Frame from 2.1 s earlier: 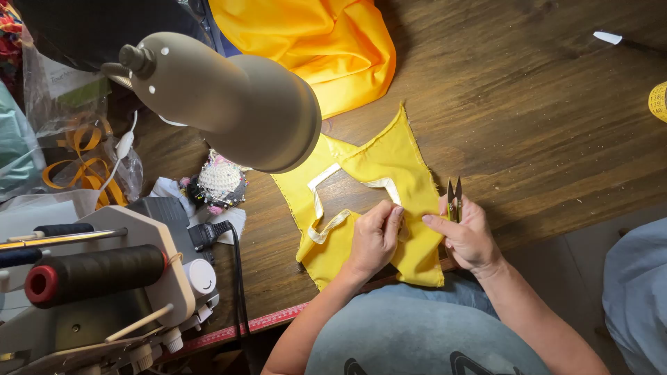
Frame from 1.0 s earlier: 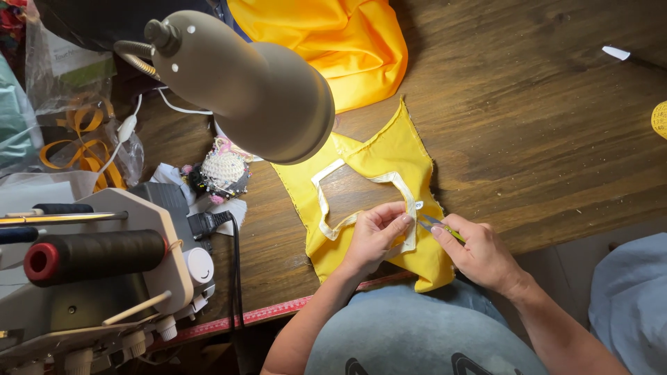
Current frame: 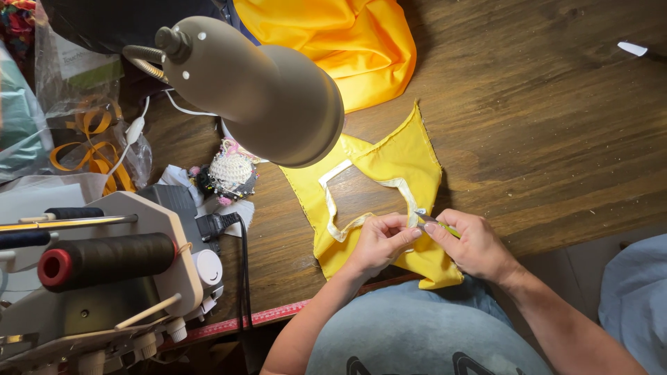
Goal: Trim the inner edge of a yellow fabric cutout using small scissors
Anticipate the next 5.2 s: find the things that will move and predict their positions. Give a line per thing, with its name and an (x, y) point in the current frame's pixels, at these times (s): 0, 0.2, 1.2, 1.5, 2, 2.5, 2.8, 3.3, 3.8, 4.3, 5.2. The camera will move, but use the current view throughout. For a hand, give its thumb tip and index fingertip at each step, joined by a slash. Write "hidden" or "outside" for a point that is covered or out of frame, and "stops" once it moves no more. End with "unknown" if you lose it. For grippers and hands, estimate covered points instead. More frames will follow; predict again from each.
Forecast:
left hand: (425, 232)/(423, 225) (425, 231)/(423, 226) (424, 233)/(422, 240) (429, 236)/(424, 240) (421, 237)/(418, 240) (423, 238)/(423, 238) (419, 238)/(422, 236) (420, 240)/(424, 229) (416, 242)/(423, 234) stops
right hand: (431, 227)/(436, 241) (433, 229)/(438, 245) (423, 239)/(436, 257) (427, 238)/(445, 255) (429, 236)/(430, 253) (426, 233)/(426, 251) (428, 233)/(428, 250) (432, 237)/(433, 254) (431, 236)/(431, 254) (429, 238)/(429, 255) (430, 242)/(430, 260)

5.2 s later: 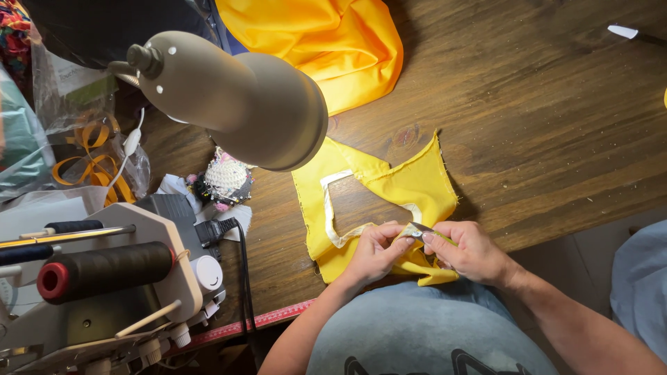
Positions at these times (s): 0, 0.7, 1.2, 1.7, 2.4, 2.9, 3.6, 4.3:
left hand: (414, 239)/(420, 233) (414, 242)/(421, 234) (414, 242)/(422, 236) (414, 231)/(416, 236) (416, 237)/(423, 229) (410, 241)/(420, 239) (422, 250)/(417, 259) (421, 248)/(421, 254)

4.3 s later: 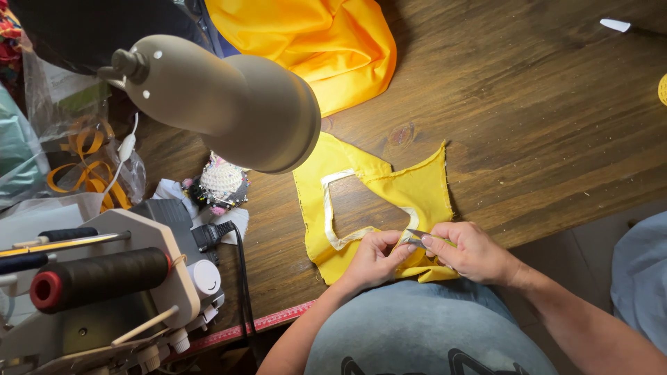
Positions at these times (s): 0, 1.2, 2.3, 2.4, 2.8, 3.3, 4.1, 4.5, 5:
left hand: (418, 247)/(418, 253) (422, 242)/(421, 247) (418, 241)/(416, 247) (416, 241)/(415, 248) (415, 241)/(417, 247) (413, 229)/(412, 249) (420, 240)/(410, 260) (416, 230)/(419, 232) (414, 233)/(417, 238)
right hand: (425, 240)/(430, 257) (427, 239)/(430, 260) (427, 232)/(433, 252) (426, 232)/(431, 252) (427, 235)/(435, 256) (427, 231)/(439, 257) (435, 233)/(443, 251) (434, 234)/(443, 254) (434, 233)/(445, 257)

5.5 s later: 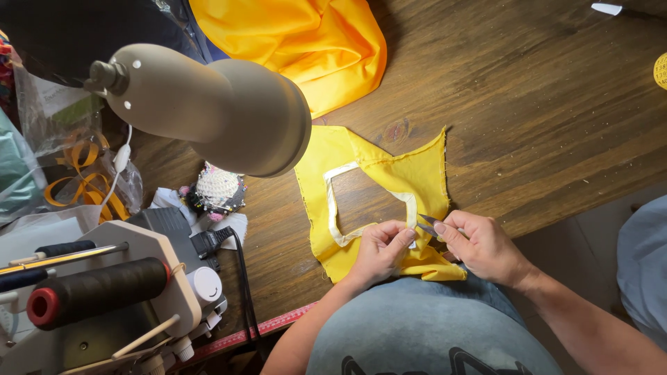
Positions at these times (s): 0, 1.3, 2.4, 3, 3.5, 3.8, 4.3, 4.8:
left hand: (415, 229)/(417, 238) (415, 239)/(403, 242) (414, 229)/(418, 230) (414, 232)/(420, 227) (418, 228)/(421, 227) (414, 229)/(417, 231) (408, 222)/(416, 228) (418, 229)/(420, 232)
right hand: (438, 226)/(448, 250) (415, 242)/(447, 257) (426, 225)/(431, 242) (427, 224)/(432, 242) (423, 223)/(425, 241) (427, 223)/(430, 239) stops

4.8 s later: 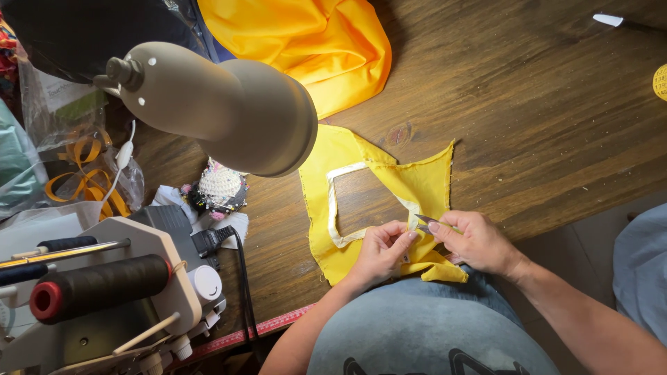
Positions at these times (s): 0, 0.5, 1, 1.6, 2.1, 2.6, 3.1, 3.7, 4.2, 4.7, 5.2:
yellow fabric piece with white-edged cutout: (380, 203) (381, 203) (381, 203) (381, 206) (380, 205) (379, 205) (377, 207) (373, 210) (370, 206) (378, 180) (376, 174)
small yellow-handled thread snips: (437, 225) (436, 226) (434, 227) (434, 232) (432, 229) (438, 226) (438, 226) (459, 183) (464, 261) (430, 159) (444, 215)
left hand: (420, 233)/(422, 236) (424, 234)/(427, 229) (423, 233)/(423, 236) (424, 235)/(426, 227) (419, 233)/(418, 240) (429, 231)/(426, 232) (426, 232)/(419, 238) (412, 244)/(396, 189) (381, 252)/(378, 225) (382, 168)/(383, 131) (417, 233)/(401, 218)
right hand: (431, 227)/(433, 244) (427, 229)/(432, 250) (429, 226)/(433, 245) (428, 232)/(437, 252) (426, 228)/(433, 250) (434, 230)/(447, 254) (435, 226)/(445, 246) (434, 197)/(441, 168) (452, 276)/(474, 267) (422, 168)/(435, 163) (439, 218)/(437, 228)

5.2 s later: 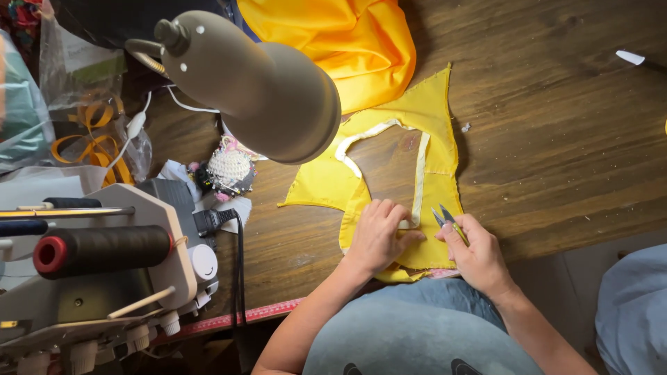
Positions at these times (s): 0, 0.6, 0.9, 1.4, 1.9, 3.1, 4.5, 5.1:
small yellow-handled thread snips: (450, 224) (441, 232) (438, 231) (437, 233) (433, 232) (427, 234) (426, 236) (431, 238)
left hand: (420, 239)/(407, 222) (411, 226)/(413, 223) (402, 218)/(398, 208) (416, 233)/(416, 230) (418, 237)/(409, 241) (421, 240)/(416, 231) (414, 234)/(404, 244) (419, 239)/(408, 247)
right hand: (446, 226)/(442, 236) (441, 235)/(438, 241) (437, 234)/(436, 249) (436, 232)/(437, 251) (428, 231)/(431, 250) (425, 233)/(427, 249) (425, 235)/(426, 250) (432, 236)/(433, 252)

